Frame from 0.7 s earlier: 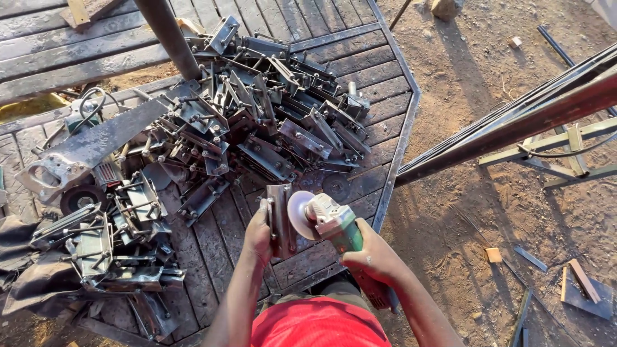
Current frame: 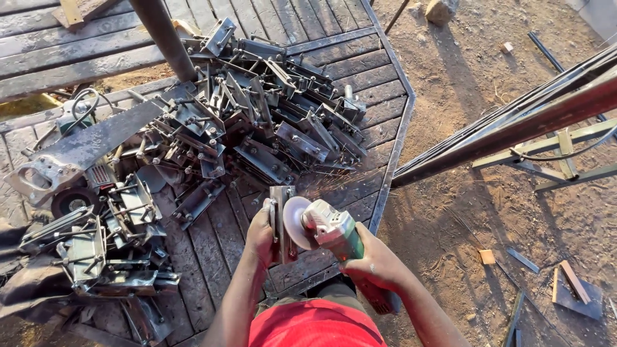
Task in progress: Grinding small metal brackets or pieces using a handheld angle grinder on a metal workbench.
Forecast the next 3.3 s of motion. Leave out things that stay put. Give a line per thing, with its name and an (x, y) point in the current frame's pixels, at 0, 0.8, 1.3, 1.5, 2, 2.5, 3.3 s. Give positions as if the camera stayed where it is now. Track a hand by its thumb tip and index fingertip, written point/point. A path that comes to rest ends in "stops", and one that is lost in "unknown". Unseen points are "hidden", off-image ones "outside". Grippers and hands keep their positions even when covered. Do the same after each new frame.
green angle grinder: (342, 241) (347, 215) (345, 207) (348, 207) (344, 213) (341, 224) (345, 246)
metal bracket with bolts: (282, 225) (288, 231) (288, 237) (287, 237) (286, 230) (283, 219) (269, 178)
left hand: (265, 199)/(286, 210) (281, 203)/(287, 217) (284, 207)/(286, 227) (282, 207)/(284, 227) (280, 201)/(286, 219) (274, 192)/(286, 207) (245, 160)/(268, 165)
right hand: (342, 267)/(340, 234) (342, 242)/(357, 215) (341, 236)/(356, 207) (342, 236)/(358, 207) (340, 239)/(357, 213) (337, 252)/(352, 225) (349, 273)/(342, 240)

